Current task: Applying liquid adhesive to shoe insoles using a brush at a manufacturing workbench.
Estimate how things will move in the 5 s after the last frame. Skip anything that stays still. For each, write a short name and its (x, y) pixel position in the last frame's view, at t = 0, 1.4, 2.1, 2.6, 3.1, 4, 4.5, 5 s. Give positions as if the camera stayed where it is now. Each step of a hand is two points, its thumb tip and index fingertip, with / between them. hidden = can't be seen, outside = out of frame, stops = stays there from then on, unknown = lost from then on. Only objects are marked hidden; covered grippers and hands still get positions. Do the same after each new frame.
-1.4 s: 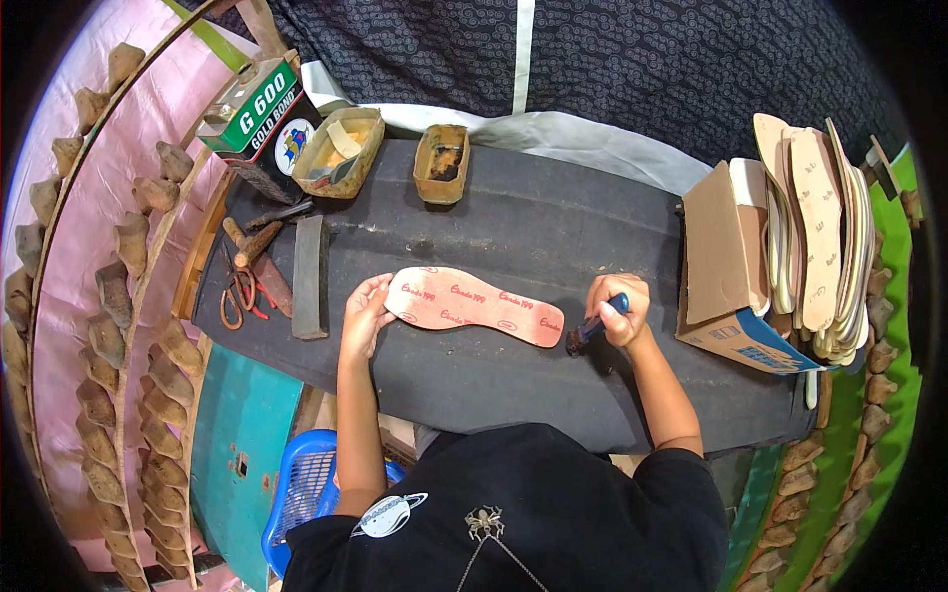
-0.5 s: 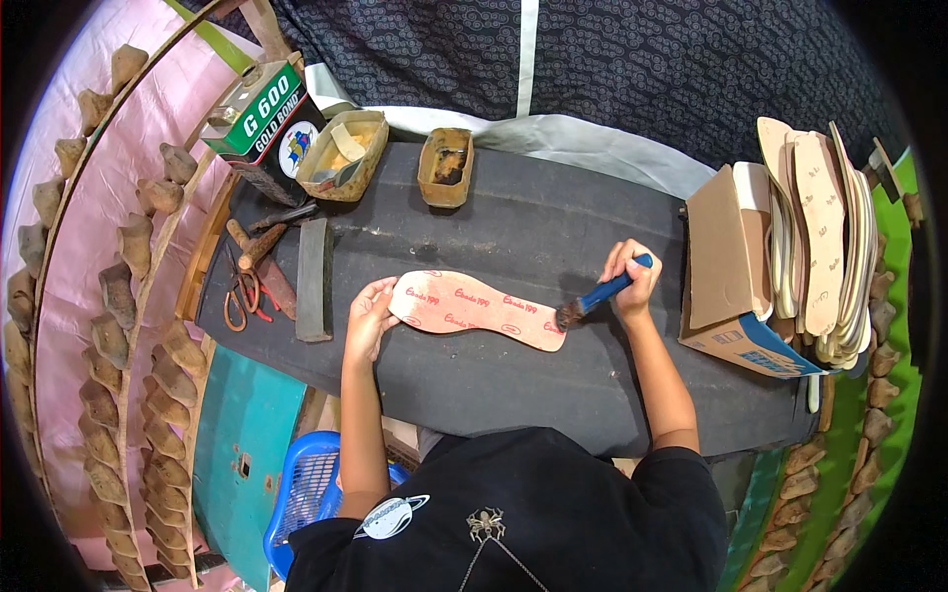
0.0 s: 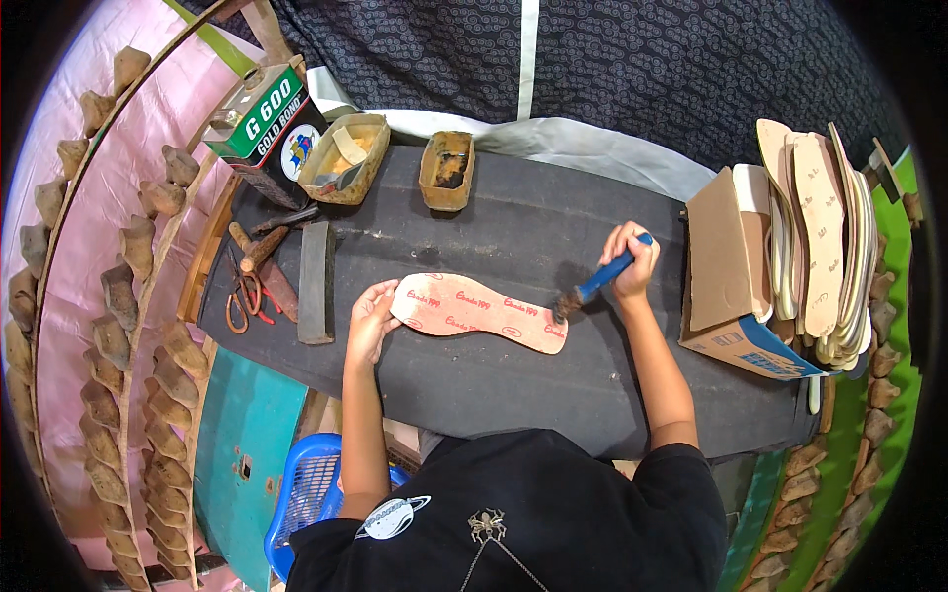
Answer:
pink insole with red lettering: (478, 309) (474, 302) (372, 322) (310, 455) (332, 528) (376, 490) (381, 484) (358, 492)
blue-handled glue brush: (601, 277) (467, 167) stops
left hand: (391, 288)/(397, 283) (390, 284)/(393, 274) (293, 270)/(296, 250) (227, 436)/(224, 414) (274, 527)/(280, 514) (336, 482)/(343, 480) (343, 481)/(347, 482) (390, 505)/(377, 493)
right hand: (631, 235)/(618, 250) (484, 159)/(486, 144) (333, 242)/(332, 244) (251, 409)/(254, 410) (286, 497)/(291, 495) (377, 472)/(371, 458) (379, 477)/(372, 462) (417, 489)/(403, 474)

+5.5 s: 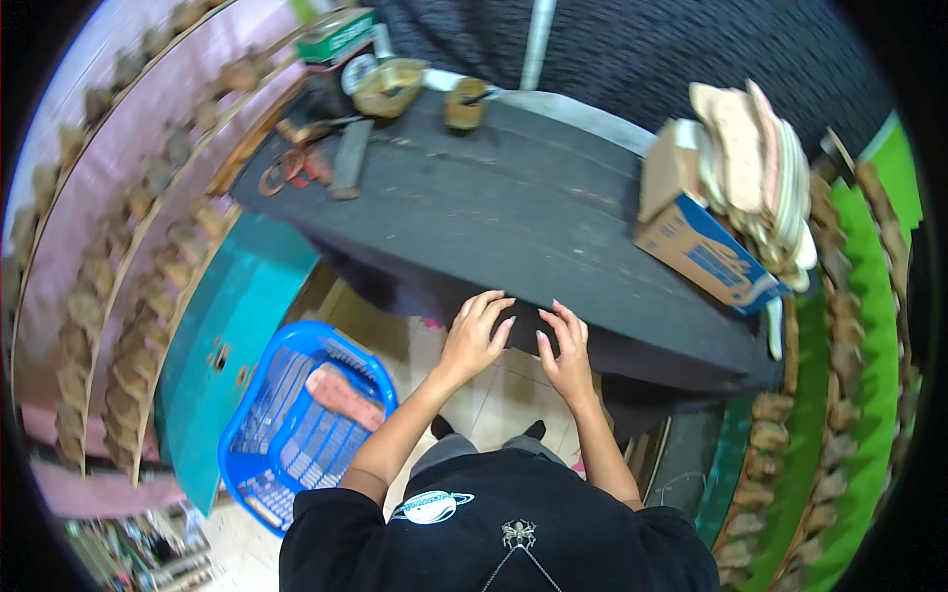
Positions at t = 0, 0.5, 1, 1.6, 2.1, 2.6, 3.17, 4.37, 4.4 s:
tan insole with white underside: (775, 329) (775, 329) (778, 314) (765, 362) (721, 376) (571, 315) (483, 233) (470, 198) (471, 197)
left hand: (511, 323)/(510, 303) (703, 351)/(709, 338) (742, 351)/(746, 340) (737, 333)/(739, 313) (702, 312)/(703, 301) (505, 219)/(519, 231) (403, 201)/(421, 203) (409, 165)/(422, 165) (410, 165)/(422, 165)
right hand: (544, 337)/(546, 314) (721, 371)/(731, 361) (762, 345)/(777, 340) (734, 401)/(750, 394) (702, 424)/(718, 409) (627, 347)/(603, 337) (570, 233)/(533, 249) (479, 101)/(489, 93) (481, 101)/(489, 95)

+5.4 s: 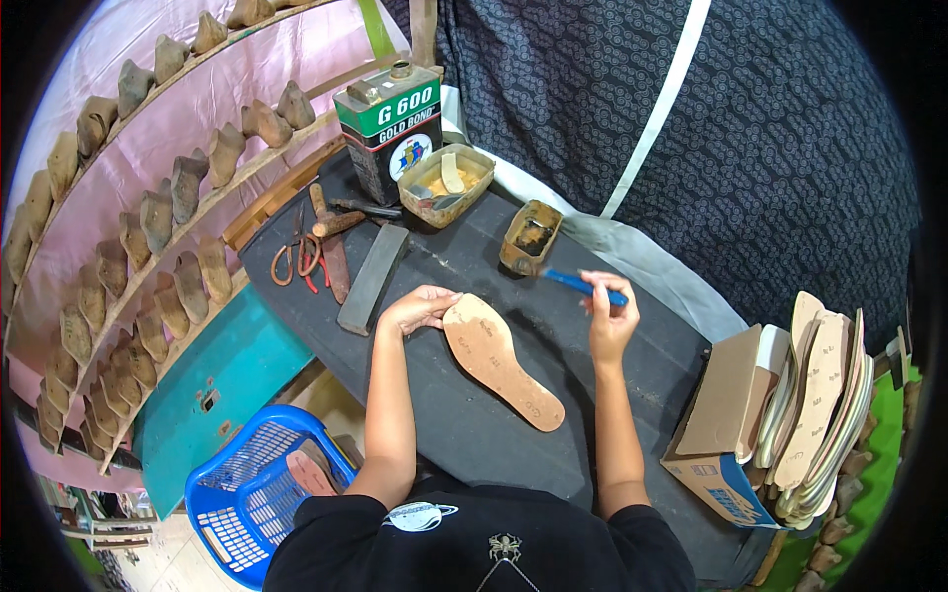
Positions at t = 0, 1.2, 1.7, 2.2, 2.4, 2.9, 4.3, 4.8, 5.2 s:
blue-handled glue brush: (578, 284) (534, 323) (549, 326) (542, 331) (551, 350) (549, 357) (578, 385) (582, 387) (595, 396)
right hand: (598, 282)/(595, 281) (554, 320)/(557, 323) (568, 314)/(570, 321) (556, 326)/(562, 331) (560, 336)/(569, 345) (557, 347)/(569, 356) (606, 379)/(606, 389) (610, 386)/(609, 395) (610, 391)/(613, 399)

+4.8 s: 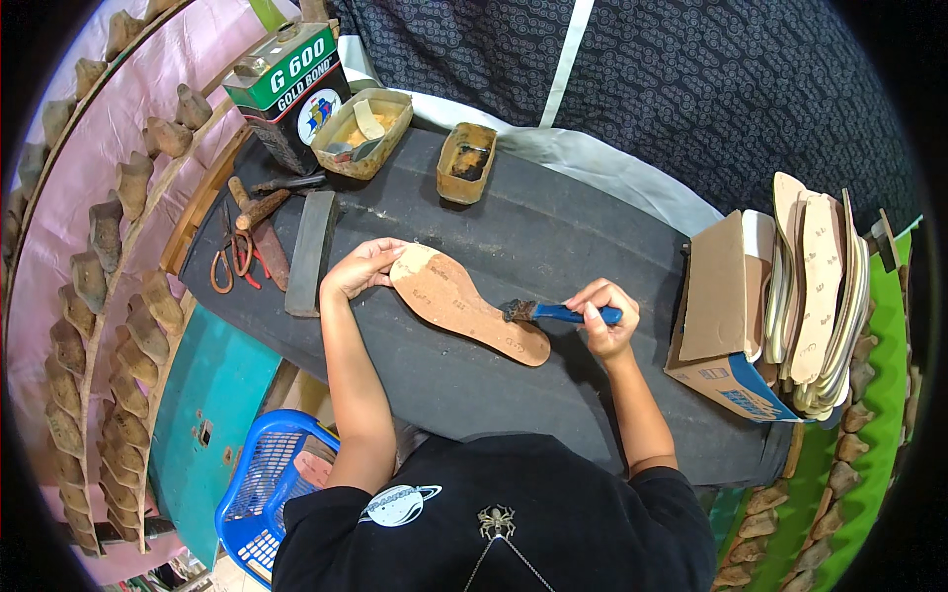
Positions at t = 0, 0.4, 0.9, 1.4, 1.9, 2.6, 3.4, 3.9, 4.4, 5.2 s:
blue-handled glue brush: (560, 312) (576, 319) (586, 331) (589, 342) (595, 350) (467, 283) (450, 275) (546, 342) (486, 335) (588, 357)
right hand: (590, 304)/(592, 314) (592, 310)/(597, 318) (606, 323)/(611, 331) (608, 334)/(612, 340) (624, 338)/(621, 347) (484, 298)/(489, 285) (472, 287)/(474, 277) (536, 328)/(556, 333) (499, 338)/(510, 340) (624, 336)/(615, 352)

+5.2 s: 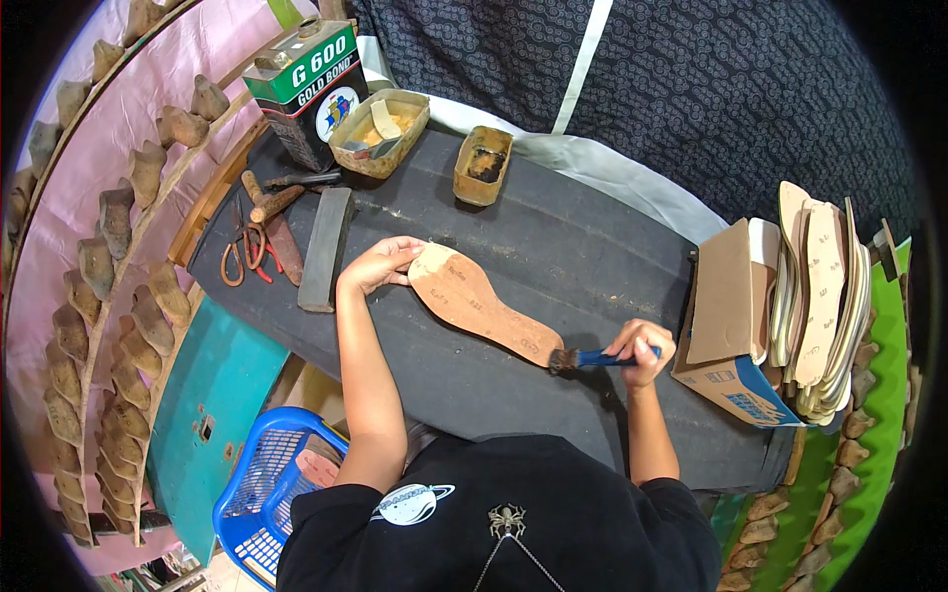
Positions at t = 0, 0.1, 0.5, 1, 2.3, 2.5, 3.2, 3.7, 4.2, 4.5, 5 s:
blue-handled glue brush: (601, 358) (606, 339) (519, 166) (502, 164) stops
tan insole with white underside: (480, 309) (479, 308) (481, 309) (475, 304) (232, 573) (258, 565) (302, 514) (314, 490) (319, 484) (320, 484) (322, 475)
left hand: (421, 247)/(428, 249) (421, 247)/(428, 249) (420, 250)/(427, 248) (412, 245)/(416, 232) (218, 490)/(217, 475) (245, 506)/(256, 501) (289, 477)/(297, 474) (300, 460)/(308, 458) (307, 457)/(315, 457) (310, 455)/(314, 457) (311, 466)/(312, 464)
right hand: (637, 338)/(627, 354) (650, 309)/(633, 328) (540, 160)/(537, 163) (505, 160)/(515, 150) (228, 480)/(231, 476) (259, 490)/(259, 485) (316, 465)/(313, 459) (347, 462)/(348, 460) (353, 466)/(353, 463) (358, 473)/(355, 470) (363, 474)/(361, 471)

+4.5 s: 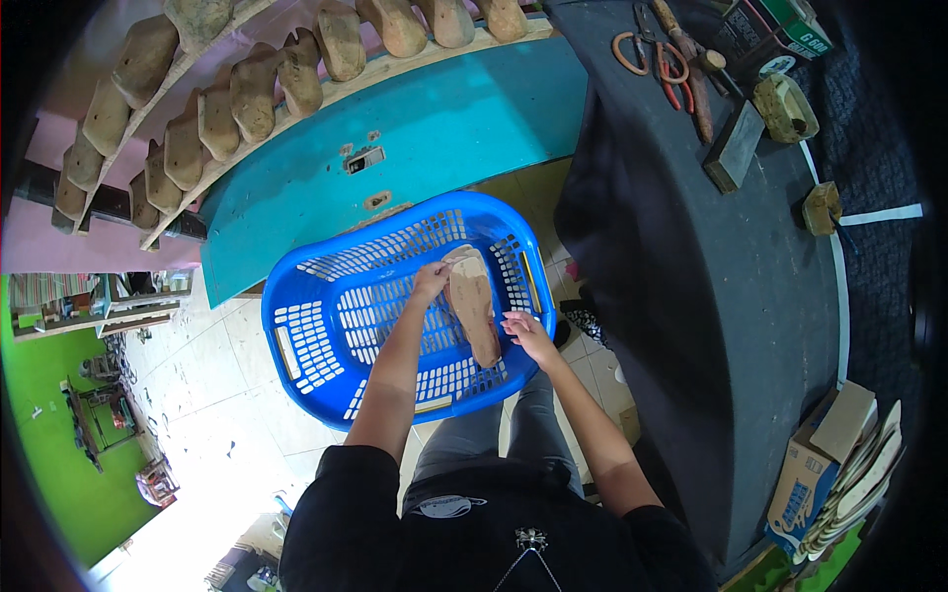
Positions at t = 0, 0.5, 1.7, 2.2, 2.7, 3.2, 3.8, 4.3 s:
tan insole with white underside: (471, 305) (489, 293) stops
tan insole with dark lettering: (872, 477) (872, 477) (872, 477) (872, 477) (871, 477) (872, 481) (869, 486) (878, 448)
left hand: (456, 264)/(454, 269) (451, 276)/(450, 274) (801, 426)/(812, 416) (866, 449)/(871, 433) (871, 453)/(870, 446) (877, 451)/(877, 445) (869, 455)/(870, 444) (857, 425)/(859, 411)
right hand: (514, 321)/(507, 315) (514, 324)/(507, 319) (795, 478)/(806, 468) (817, 528)/(825, 532) (832, 518)/(846, 513) (834, 515)/(846, 511) (829, 520)/(841, 520) (820, 459)/(847, 468)

